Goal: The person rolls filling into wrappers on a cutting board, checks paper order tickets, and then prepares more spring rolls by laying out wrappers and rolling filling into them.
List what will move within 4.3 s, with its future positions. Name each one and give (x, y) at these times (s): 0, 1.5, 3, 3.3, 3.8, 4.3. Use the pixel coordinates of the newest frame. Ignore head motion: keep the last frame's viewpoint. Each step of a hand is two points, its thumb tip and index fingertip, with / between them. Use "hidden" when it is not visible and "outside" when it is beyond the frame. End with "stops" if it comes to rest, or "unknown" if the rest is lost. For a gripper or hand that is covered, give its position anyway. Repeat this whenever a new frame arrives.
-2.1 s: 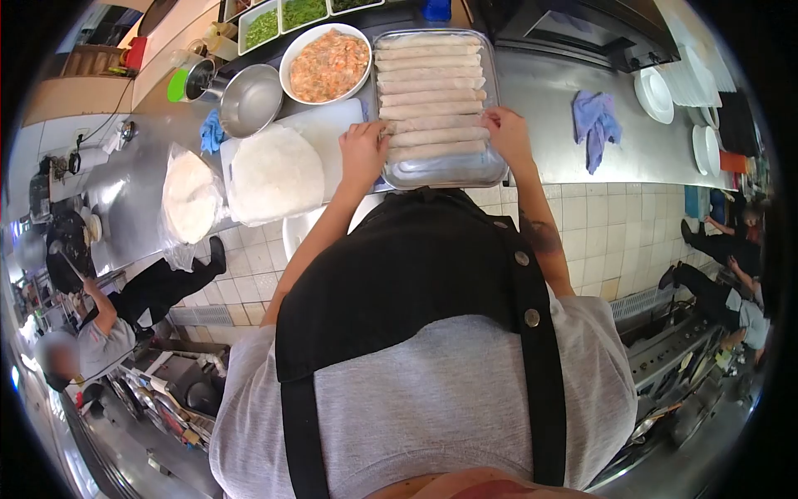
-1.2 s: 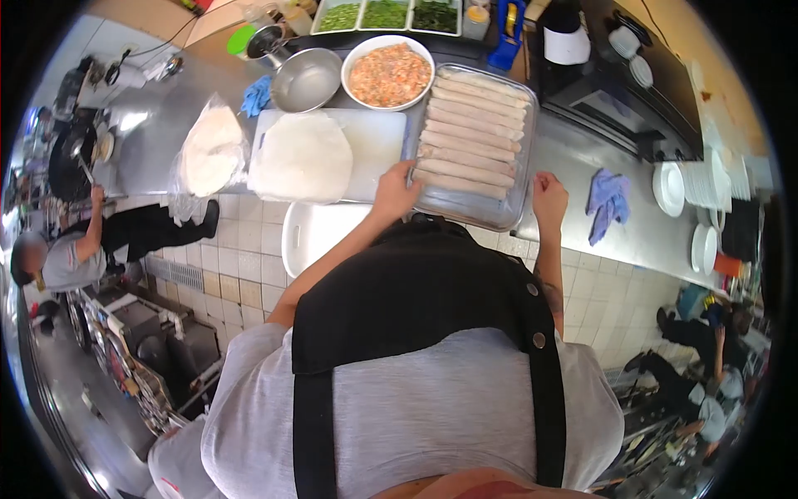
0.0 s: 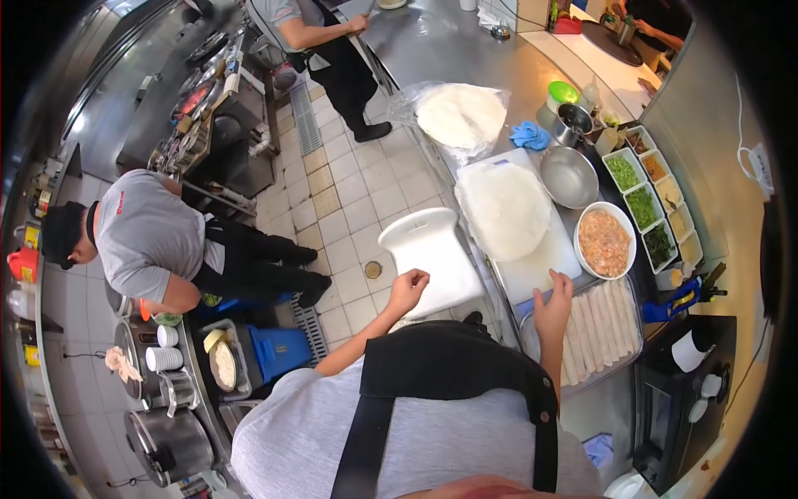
white plastic chair: (431, 259) (430, 260) (393, 231) (399, 214) (409, 208) (422, 188)
left hand: (427, 278)/(427, 277) (394, 232)/(383, 214) (388, 206)/(371, 207) (387, 203)/(372, 203) (399, 197)/(386, 193) (454, 181)/(467, 178)
right hand: (538, 293)/(554, 272) (503, 282)/(525, 267) (514, 284)/(529, 271) (514, 279)/(529, 269) (518, 272)/(531, 263) (542, 192)/(552, 188)

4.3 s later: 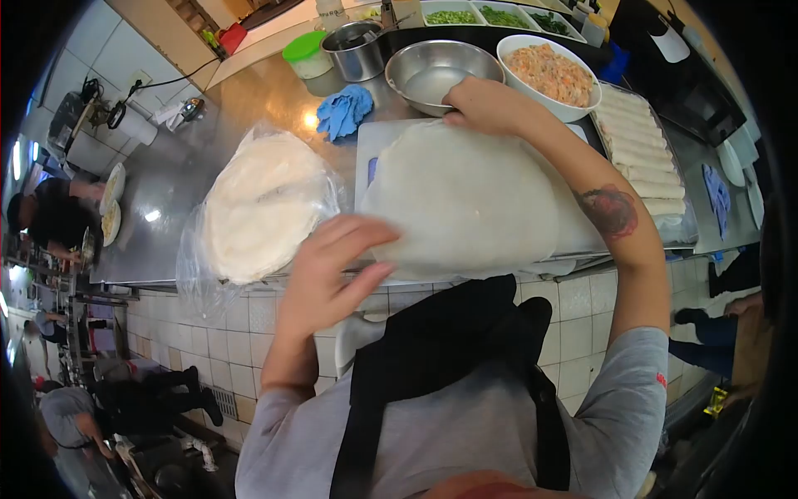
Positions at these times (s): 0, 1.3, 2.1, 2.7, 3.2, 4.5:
portion of orange filling: hidden hidden hidden hidden (538, 79) (497, 210)
left hand: (392, 272)/(393, 239) (408, 236)/(393, 188) (387, 231)/(365, 166) (367, 213)/(362, 169) (377, 217)/(373, 180) (408, 224)/(409, 187)
right hand: (454, 121)/(451, 105) (508, 154)/(523, 130) (431, 200)/(427, 139) (406, 250)/(397, 204) (524, 104)/(528, 74) (506, 226)/(488, 192)

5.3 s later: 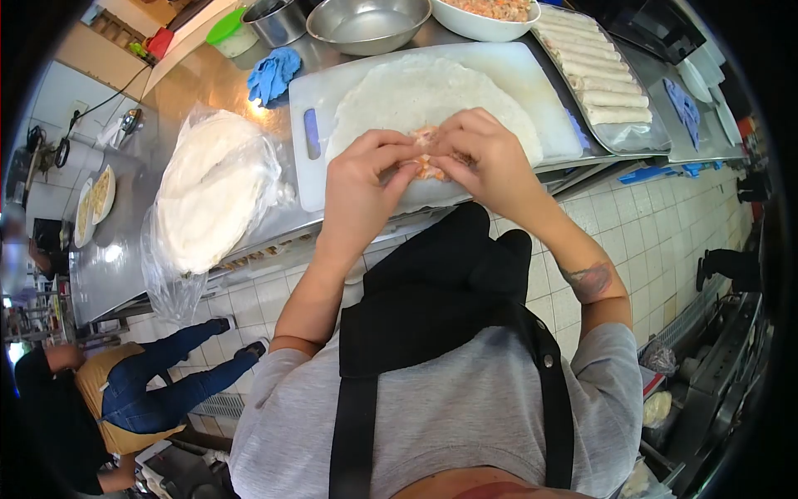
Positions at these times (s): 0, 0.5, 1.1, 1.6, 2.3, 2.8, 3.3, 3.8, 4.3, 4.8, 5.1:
portion of orange filling: (425, 153) (434, 153) (432, 164) (423, 156) (429, 157) (416, 161) (447, 152) (472, 146) (482, 143) (491, 144) (460, 148)
left hand: (415, 172)/(415, 148) (421, 169)/(422, 134) (423, 166)/(421, 150) (414, 172)/(406, 138) (397, 176)/(402, 150) (419, 177)/(413, 135) (428, 163)/(429, 140) (472, 161)/(470, 136) (485, 156)/(480, 130) (491, 157)/(491, 133) (434, 161)/(436, 138)
right hand: (440, 166)/(437, 147) (444, 172)/(435, 139) (440, 159)/(435, 148) (435, 162)/(427, 134) (457, 167)/(441, 138) (435, 164)/(426, 147) (475, 150)/(469, 140) (495, 145)/(490, 131) (495, 162)/(490, 132) (514, 158)/(507, 133) (503, 152)/(499, 136)

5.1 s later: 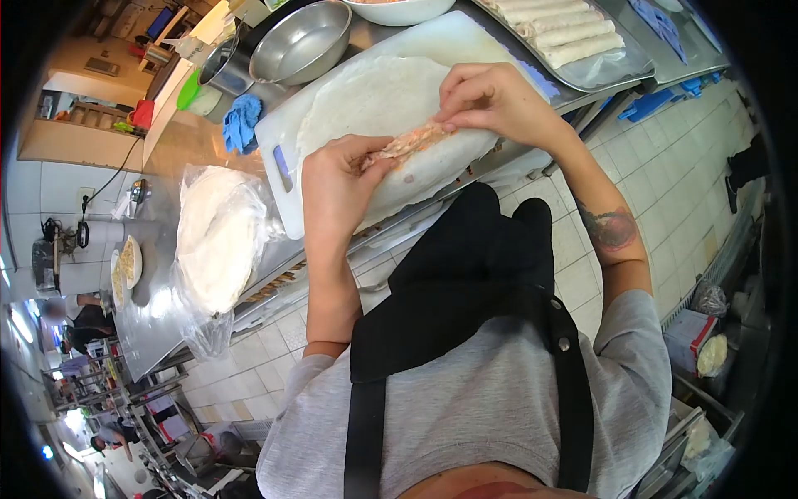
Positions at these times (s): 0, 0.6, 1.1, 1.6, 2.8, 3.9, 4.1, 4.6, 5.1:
round spring roll wrapper: (389, 125) (389, 125) (389, 125) (389, 125) (389, 125) (371, 131) (361, 124) (364, 124) (373, 123)
portion of orange filling: (409, 142) (401, 148) (382, 157) (368, 165) (395, 151) (375, 153) hidden hidden hidden
left hand: (389, 162)/(384, 139) (357, 174)/(356, 156) (364, 185)/(357, 159) (355, 187)/(350, 164) (334, 211)/(314, 182) (314, 208)/(310, 200) (289, 154)/(280, 138) (313, 111)/(317, 96) (321, 105)/(327, 95)
right hand: (454, 131)/(444, 117) (439, 153)/(419, 114) (403, 175)/(392, 141) (382, 178)/(387, 153) (480, 129)/(458, 98) (456, 128)/(442, 122) (410, 59)/(389, 48) (371, 148)/(361, 133) (353, 179)/(340, 156)

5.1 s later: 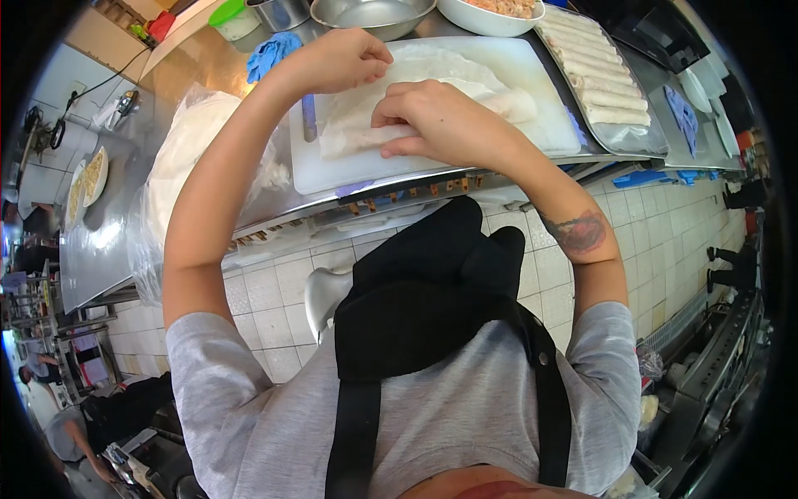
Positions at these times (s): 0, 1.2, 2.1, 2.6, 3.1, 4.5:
round spring roll wrapper: (421, 106) (438, 118) (421, 124) (429, 119) (440, 118) (421, 113)
left hand: (380, 69)/(385, 63) (440, 86)/(443, 76) (426, 78)/(429, 76) (418, 81)/(427, 78) (381, 79)/(385, 71) (466, 159)/(457, 136)
right hand: (391, 151)/(386, 124) (486, 147)/(478, 119) (430, 161)/(432, 135) (401, 170)/(404, 145) (387, 168)/(388, 144) (490, 158)/(492, 133)

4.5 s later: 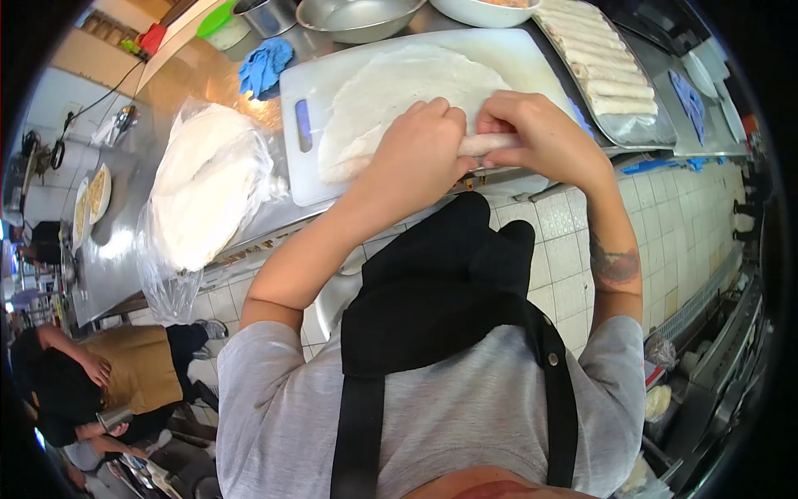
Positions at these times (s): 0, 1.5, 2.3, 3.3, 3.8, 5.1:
round spring roll wrapper: (418, 115) (401, 112) (408, 105) (421, 108) (439, 112) (427, 109)
left hand: (467, 162)/(456, 138) (348, 157)/(360, 138) (335, 158)/(334, 153) (351, 170)/(350, 154) (353, 168)/(353, 152) (349, 164)/(351, 147)
right hand: (492, 160)/(493, 133) (458, 139)/(428, 121) (369, 149)/(357, 145) (402, 138)/(395, 131) (531, 110)/(552, 144) (522, 135)/(524, 126)

